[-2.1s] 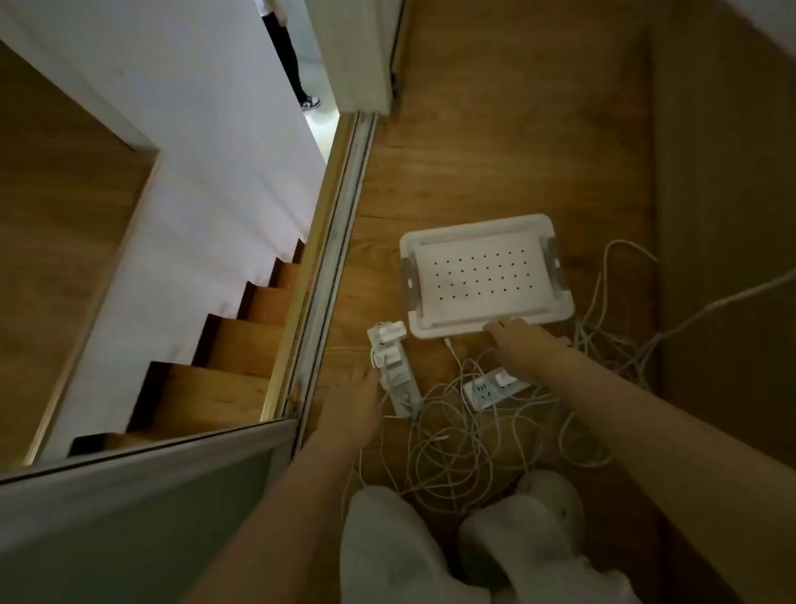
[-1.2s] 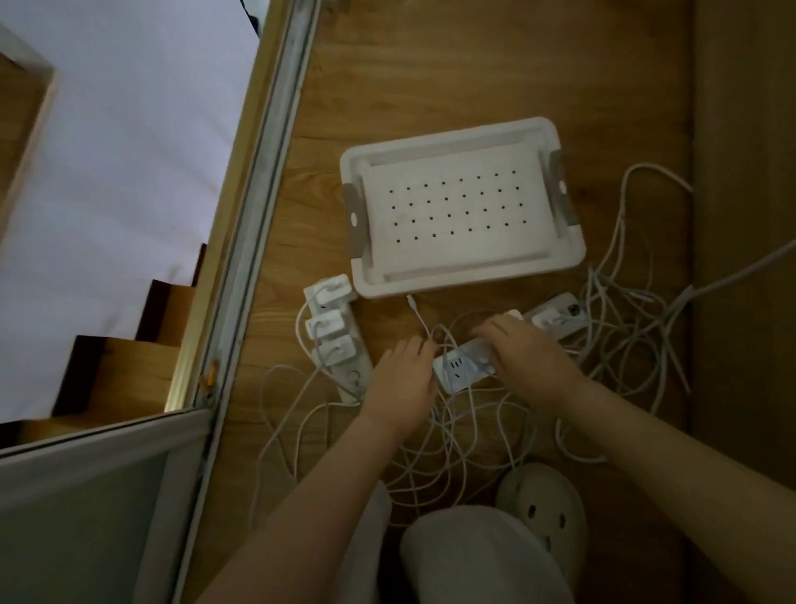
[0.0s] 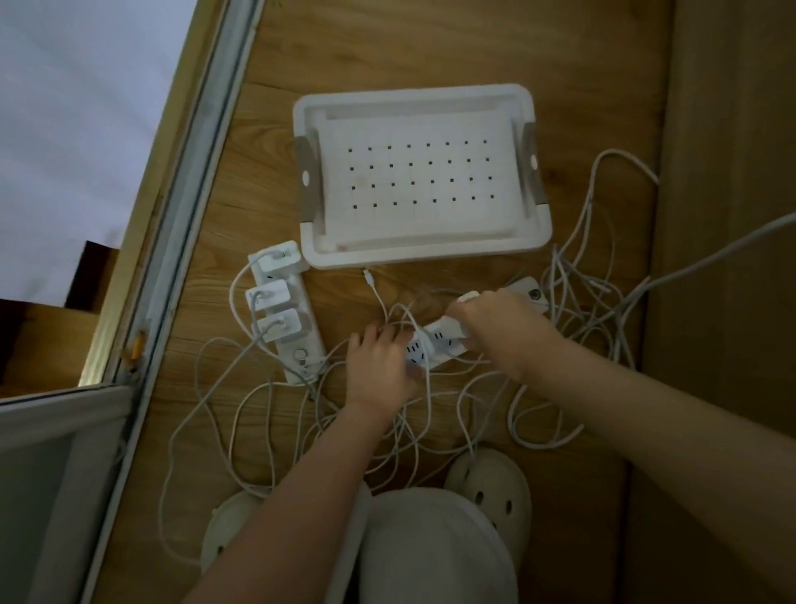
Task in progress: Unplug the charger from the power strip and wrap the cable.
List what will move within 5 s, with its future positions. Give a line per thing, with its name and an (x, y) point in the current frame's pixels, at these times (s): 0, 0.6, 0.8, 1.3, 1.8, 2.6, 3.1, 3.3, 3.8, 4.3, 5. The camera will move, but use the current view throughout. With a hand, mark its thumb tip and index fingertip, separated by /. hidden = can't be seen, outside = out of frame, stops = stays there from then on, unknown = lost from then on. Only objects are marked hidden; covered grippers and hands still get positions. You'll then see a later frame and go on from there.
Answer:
white charger with cable: (453, 325) (508, 265) (513, 231) hidden hidden hidden hidden hidden hidden hidden hidden
left hand: (418, 362)/(408, 332) (428, 301)/(426, 324) (600, 239)/(568, 304) unknown
right hand: (459, 329)/(449, 313) (490, 267)/(507, 271) (509, 291)/(490, 228) unknown

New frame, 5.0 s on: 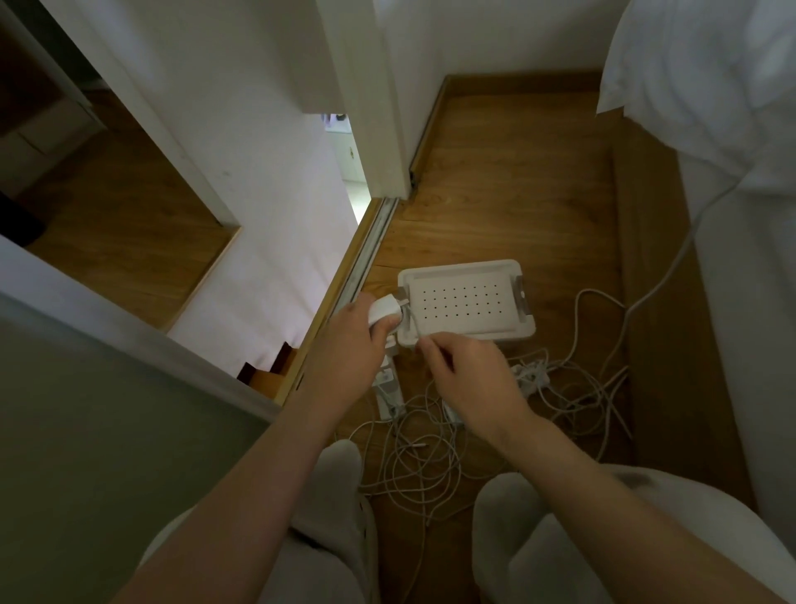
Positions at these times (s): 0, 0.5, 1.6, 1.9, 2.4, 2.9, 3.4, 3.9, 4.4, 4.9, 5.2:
white charger with cable: (384, 310) (382, 300) (389, 343) (396, 327) (388, 301) (378, 280) (365, 291) (391, 294) (406, 318) (387, 342) (396, 345)
left hand: (392, 307)/(382, 298) (371, 285)/(386, 284) (404, 324)/(415, 340) (409, 320)/(414, 316) (392, 288)/(394, 291) (370, 268)/(398, 273) (360, 283)/(386, 286) (370, 271)/(401, 276) (397, 301)/(428, 306) (394, 314)/(410, 330) (402, 313)/(431, 334)
right hand: (419, 336)/(412, 355) (404, 367)/(396, 359) (427, 326)/(455, 334) (434, 312)/(446, 336) (387, 379)/(382, 387) (431, 383)/(416, 395) (472, 354)/(470, 360) (370, 380)/(359, 362) (410, 377)/(414, 389) (447, 353)/(417, 348) (437, 352)/(430, 349)

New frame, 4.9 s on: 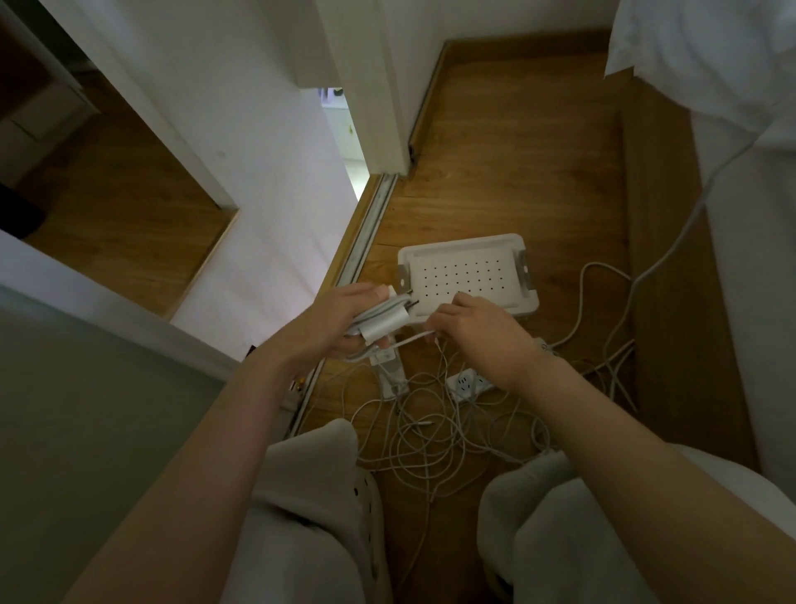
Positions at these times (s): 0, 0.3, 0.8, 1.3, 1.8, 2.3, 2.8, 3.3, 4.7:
white charger with cable: (383, 319) (392, 321) (361, 312) (396, 283) (378, 300) (400, 313) (411, 283) (398, 280) (364, 312)
left hand: (389, 289)/(406, 306) (396, 287)/(426, 309) (360, 281)/(394, 297) (383, 257)/(421, 272) (377, 261)/(409, 285) (409, 301)/(409, 300) (417, 284)/(399, 258) (380, 257)/(394, 267) (370, 274)/(394, 313)
right hand: (445, 329)/(415, 325) (435, 328)/(428, 326) (518, 325)/(498, 313) (383, 378)/(376, 327) (425, 344)/(441, 368) (431, 299)/(447, 330) (443, 319)/(441, 317) (401, 340)/(399, 366) (436, 321)/(454, 342)

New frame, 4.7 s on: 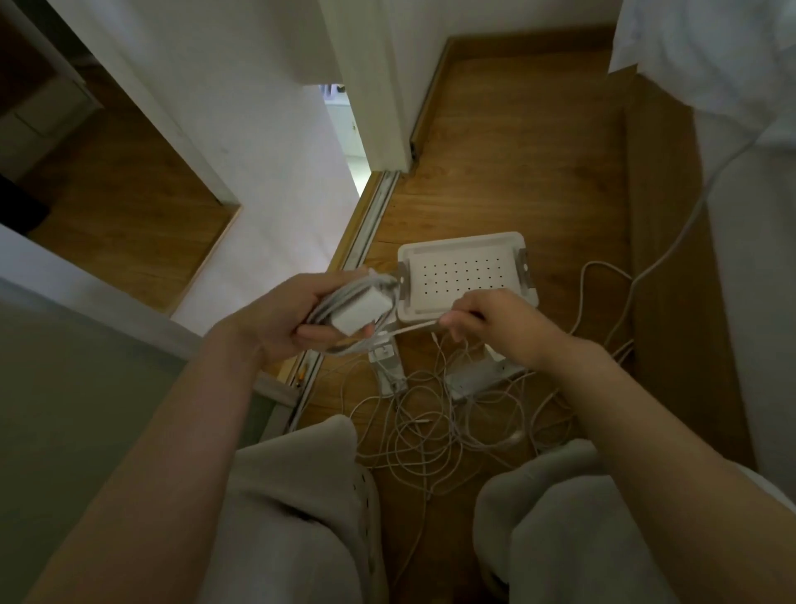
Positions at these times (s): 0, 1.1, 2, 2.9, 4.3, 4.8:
white charger with cable: (359, 309) (376, 279) (369, 332) (387, 287) (390, 317) (380, 288)
left hand: (365, 270)/(389, 310) (371, 256)/(372, 264) (394, 310)/(393, 330) (380, 266)/(396, 275) (394, 302)/(388, 309) (359, 247)/(396, 269)
right hand: (432, 318)/(450, 340) (382, 345)/(365, 343) (429, 316)/(435, 335) (383, 380)/(361, 355) (412, 323)/(415, 337) (389, 368)/(364, 328)

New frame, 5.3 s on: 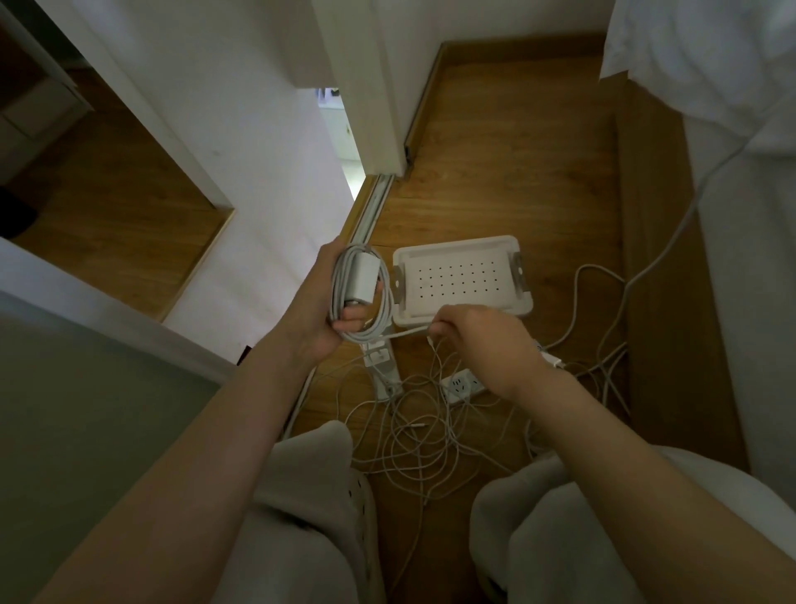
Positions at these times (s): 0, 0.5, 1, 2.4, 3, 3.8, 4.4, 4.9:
white charger with cable: (361, 284) (366, 305) (369, 301) (398, 306) (392, 312) (389, 291) (406, 300) (418, 315)
left hand: (352, 239)/(383, 271) (369, 258)/(382, 307) (365, 260)/(387, 296) (384, 263)/(412, 302) (386, 269)/(403, 309) (376, 254)/(409, 281) (395, 253)/(425, 294) (416, 270)/(430, 313)
right hand: (429, 315)/(428, 326) (460, 286)/(444, 284) (460, 277)/(447, 283) (427, 298)/(426, 287) (425, 299)/(425, 302) (469, 301)/(460, 293) (439, 317)/(436, 304) (441, 295)/(437, 279)

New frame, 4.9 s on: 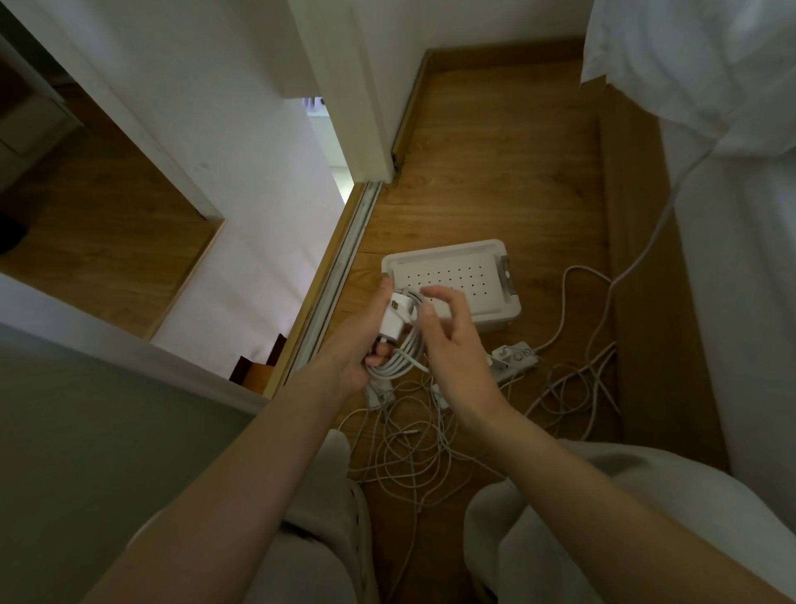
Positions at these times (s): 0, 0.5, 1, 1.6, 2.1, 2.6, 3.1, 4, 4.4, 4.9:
white charger with cable: (398, 324) (396, 332) (388, 324) (403, 306) (399, 310) (385, 310) (391, 314) (384, 332) (402, 332) (421, 321)
left hand: (396, 279)/(411, 321) (414, 296)/(415, 320) (392, 296)/(388, 314) (409, 269)/(416, 297) (401, 270)/(420, 296) (383, 268)/(405, 298) (394, 271)/(415, 305) (389, 290)/(412, 317) (415, 290)/(428, 310) (434, 283)/(443, 311)
right hand: (419, 303)/(415, 288) (415, 316)/(415, 312) (408, 311)/(410, 314) (435, 302)/(419, 311) (429, 322)/(418, 297) (404, 325)/(405, 298) (414, 333)/(416, 305) (393, 342)/(379, 324) (408, 332)/(409, 316) (431, 292)/(429, 299)

